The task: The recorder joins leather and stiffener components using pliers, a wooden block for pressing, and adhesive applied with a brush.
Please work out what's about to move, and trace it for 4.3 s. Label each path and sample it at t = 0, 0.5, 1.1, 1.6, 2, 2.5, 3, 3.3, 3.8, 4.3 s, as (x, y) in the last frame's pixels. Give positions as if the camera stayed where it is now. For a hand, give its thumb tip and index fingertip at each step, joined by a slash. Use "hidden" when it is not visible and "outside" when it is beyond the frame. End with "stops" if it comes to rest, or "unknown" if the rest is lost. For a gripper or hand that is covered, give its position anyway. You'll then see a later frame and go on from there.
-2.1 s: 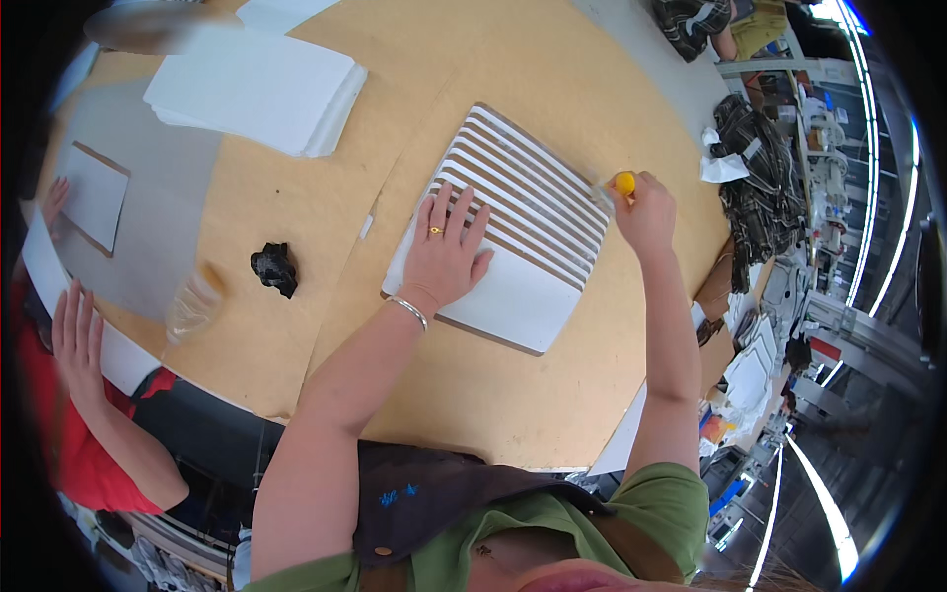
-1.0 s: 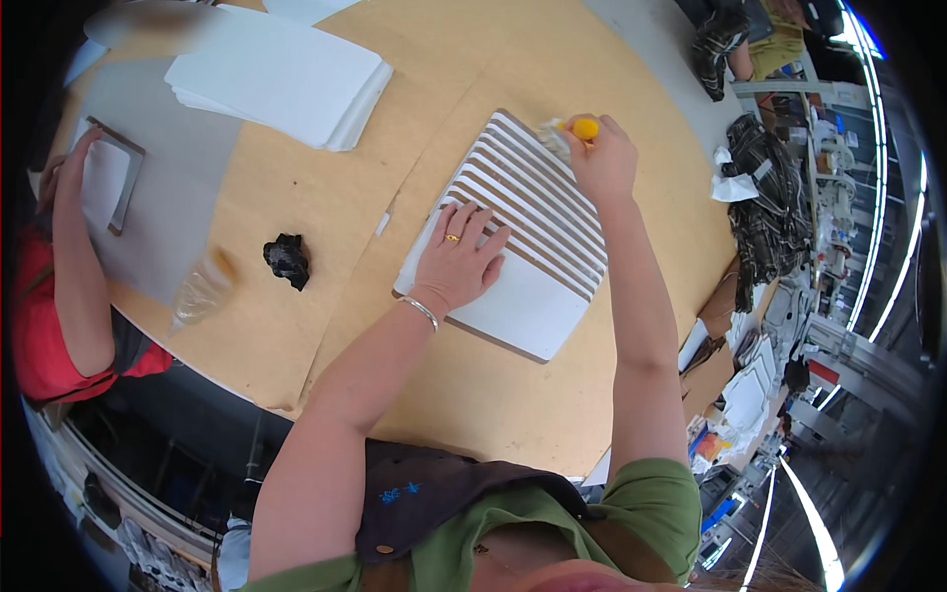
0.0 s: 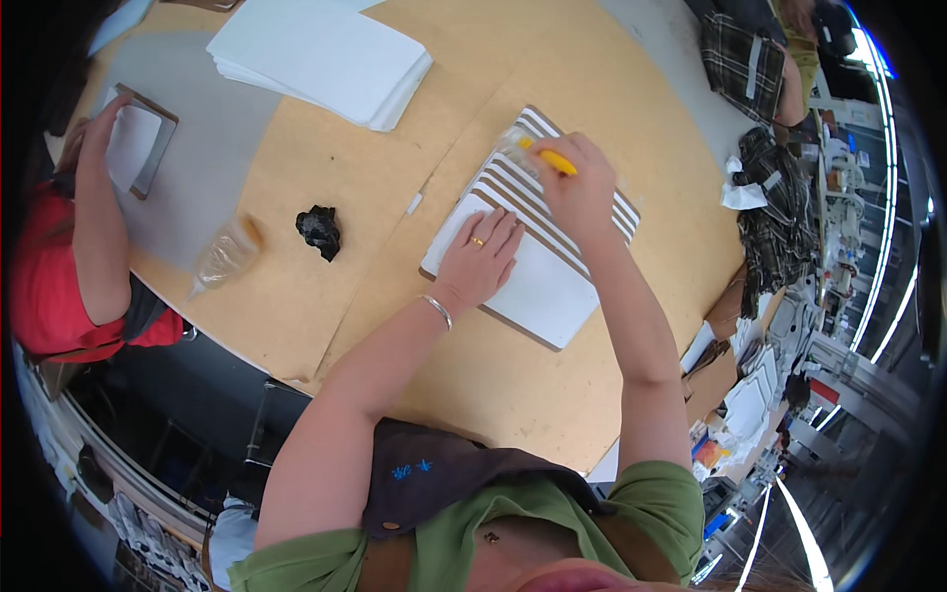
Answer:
yellow-handled glue brush: (539, 152) (504, 200) (559, 221) (543, 201) (556, 210) (620, 193) (579, 133) (541, 128) (641, 192) (624, 247)
left hand: (513, 253)/(522, 228) (506, 257)/(514, 242) (503, 253)/(510, 242) (501, 255)/(510, 242) (504, 255)/(509, 245) (499, 257)/(505, 245) (498, 260)/(506, 244) (495, 262)/(501, 247) (492, 256)/(504, 245) (488, 252)/(500, 240)
right hand: (548, 157)/(542, 149) (505, 203)/(505, 197) (559, 232)/(565, 229) (556, 211)/(562, 205) (551, 219)/(560, 212) (613, 198)/(617, 195) (573, 134)/(579, 129) (546, 128)/(551, 121) (636, 190)/(640, 193) (631, 246)/(634, 242)

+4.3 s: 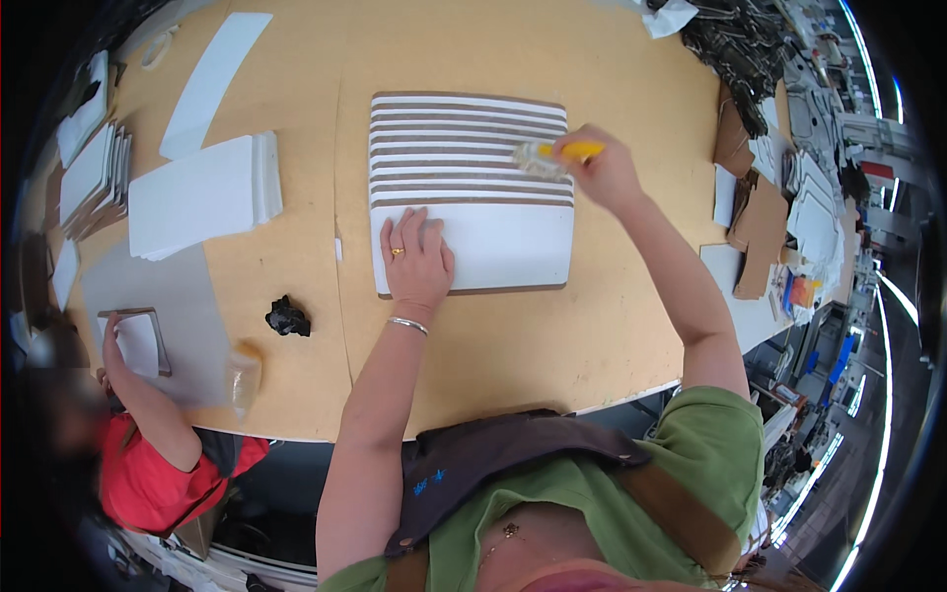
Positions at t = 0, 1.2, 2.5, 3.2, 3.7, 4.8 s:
yellow-handled glue brush: (558, 152) (481, 127) (563, 199) (472, 89) (491, 93) (720, 358)
right hand: (565, 146)/(563, 140) (483, 135)/(480, 130) (558, 208)/(558, 203) (460, 105)/(466, 98) (480, 90)/(494, 92) (726, 356)/(731, 359)

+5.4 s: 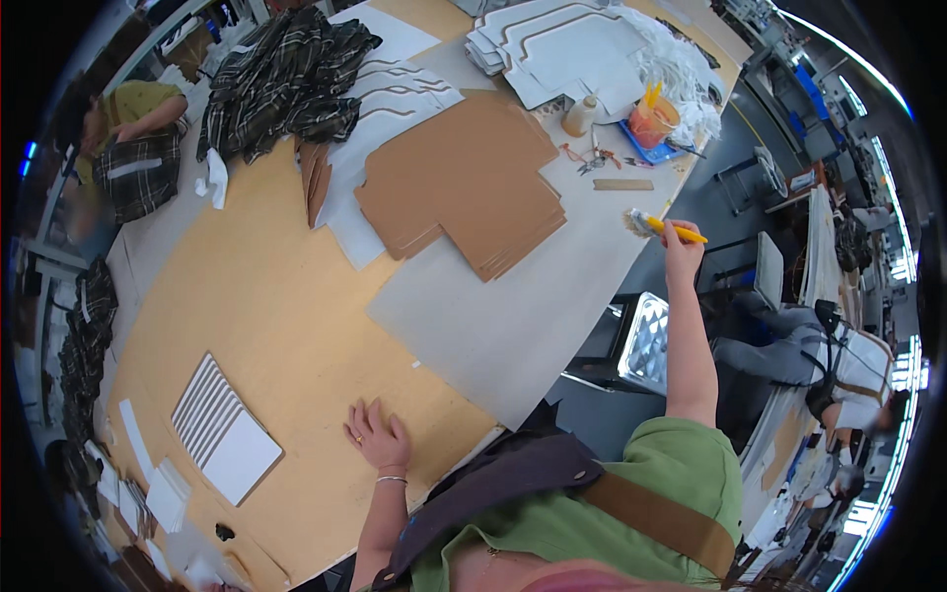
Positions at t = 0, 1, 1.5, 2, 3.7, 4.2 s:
yellow-handled glue brush: (664, 228) (673, 124) (663, 112) stops
white-backed brown leather panel: (536, 30) (536, 30) (536, 30) (536, 30) (536, 30) (550, 16)
white-backed brown leather panel: (515, 21) (515, 21) (515, 21) (515, 21) (515, 21) (528, 3)
left hand: (392, 418)/(375, 401) (390, 426)/(366, 425) (386, 418)/(367, 423) (472, 100)/(466, 97) (503, 64)/(481, 64) (533, 47)/(513, 37)
right hand: (667, 220)/(670, 223) (675, 120)/(677, 119) (587, 194)/(595, 197) (573, 233)/(585, 236) (575, 242)/(576, 238) (571, 237)/(572, 234)

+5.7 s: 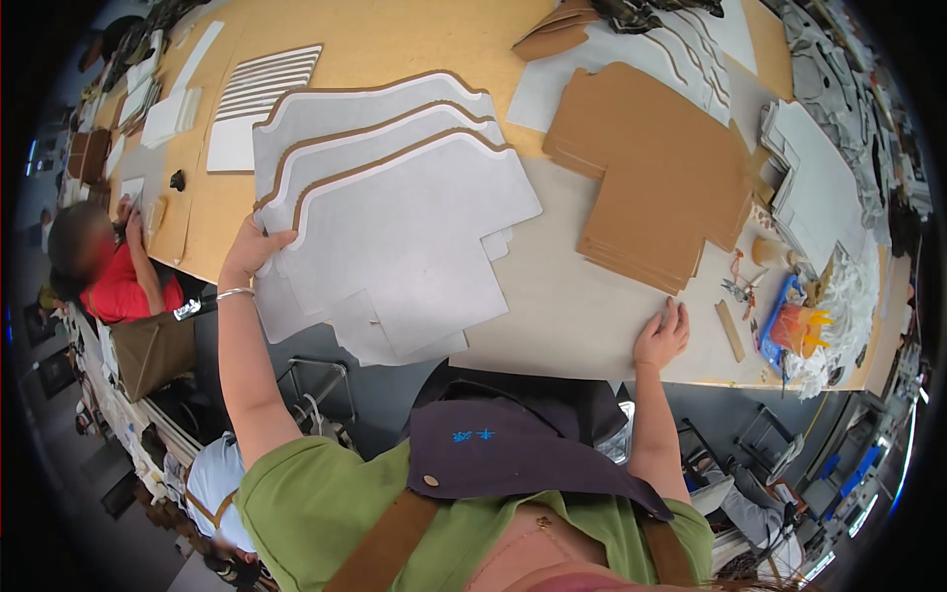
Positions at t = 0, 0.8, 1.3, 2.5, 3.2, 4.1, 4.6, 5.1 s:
white-backed brown leather panel: (411, 237) (401, 224) (396, 222) (391, 238) (392, 227) (706, 276) (612, 361) (630, 375)
white-backed brown leather panel: (377, 139) (377, 136) (392, 124) (405, 174) (396, 247) stops
white-backed brown leather panel: (363, 108) (369, 103) (384, 96) (375, 115) stops
left hand: (294, 235)/(288, 207) (348, 205)/(327, 164) (503, 213)/(484, 174) (466, 186)/(453, 163) (563, 187)/(542, 169) (615, 343)/(643, 346) (554, 348)/(548, 318) (546, 366)/(553, 348)
right hand: (659, 316)/(672, 300) (664, 318)/(676, 301) (663, 316)/(675, 300) (715, 304)/(726, 292) (681, 225)/(695, 215) (707, 268)/(701, 252) (656, 355)/(678, 319) (690, 340)/(696, 337)

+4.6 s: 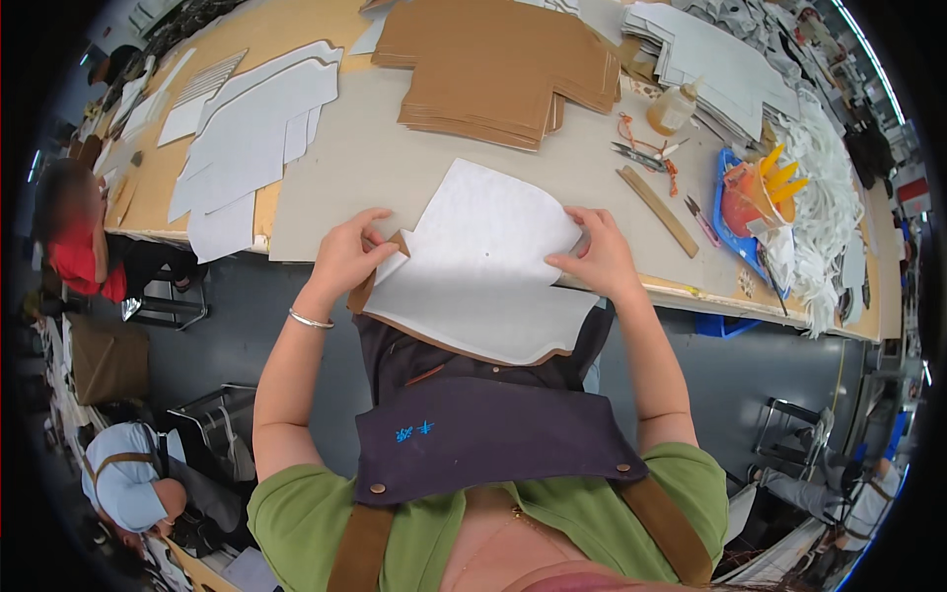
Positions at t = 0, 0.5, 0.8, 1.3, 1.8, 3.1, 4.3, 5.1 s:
white-backed brown leather panel: (485, 274) (484, 251) (480, 162) (470, 181) stops
white-backed brown leather panel: (249, 145) (249, 145) (249, 145) (245, 151) (246, 146) outside (694, 143) (392, 189)
white-backed brown leather panel: hidden hidden hidden hidden hidden outside (442, 169) (462, 98)
white-backed brown leather panel: hidden hidden hidden hidden hidden hidden (512, 92) (530, 110)
left hand: (393, 250)/(385, 217) (360, 243)/(358, 208) (362, 141)/(350, 121) (308, 146)/(283, 148) (299, 131)/(296, 130) outside (450, 254)/(444, 211) (298, 245)/(290, 228)
right hand: (553, 263)/(572, 212) (581, 211)/(593, 210) (572, 93)/(586, 76) (537, 187)/(538, 164) (539, 192)/(539, 168) (551, 173)/(550, 156) (775, 131)/(768, 124) (559, 156)/(569, 148)

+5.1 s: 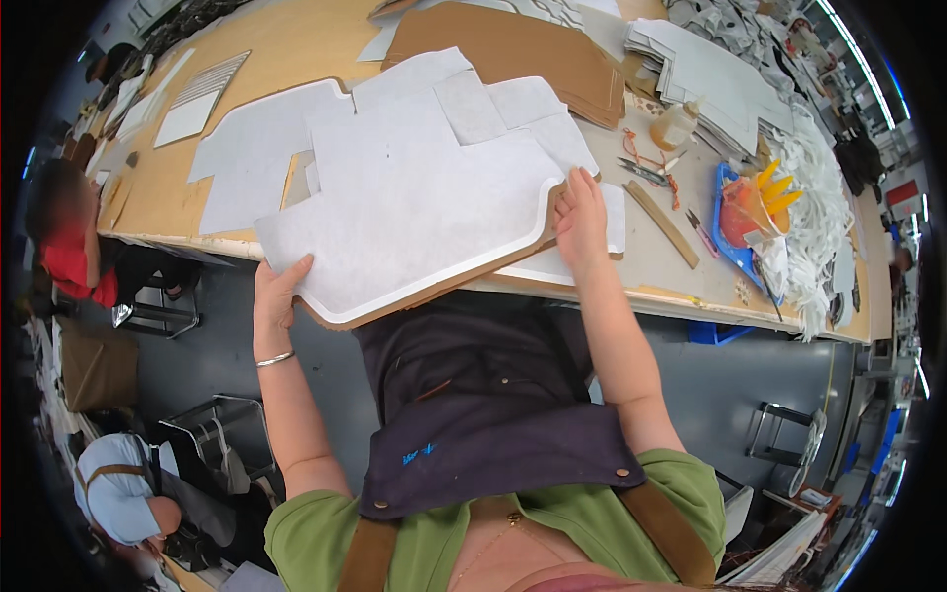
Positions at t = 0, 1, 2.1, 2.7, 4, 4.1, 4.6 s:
white-backed brown leather panel: (414, 200) (426, 151) (436, 178) (387, 119) (399, 133) (397, 130) (470, 103)
white-backed brown leather panel: (481, 111) hidden (488, 254) (460, 171) (464, 177) (465, 178) (495, 184)
white-backed brown leather panel: (545, 126) (545, 126) (545, 126) (545, 126) (486, 194) (488, 197) (505, 215)
left hand: (308, 253)/(297, 235) (282, 230)/(273, 212) (360, 268)/(328, 247) (300, 201)/(268, 176) (336, 203)/(328, 180) (331, 197)/(323, 171) (352, 147)/(348, 122)
right hand: (574, 173)/(579, 164) (577, 74)/(575, 64) (552, 146)/(565, 136) (506, 58)/(519, 48) (532, 83)/(547, 91) (528, 89)/(541, 89) (617, 145)/(622, 138)

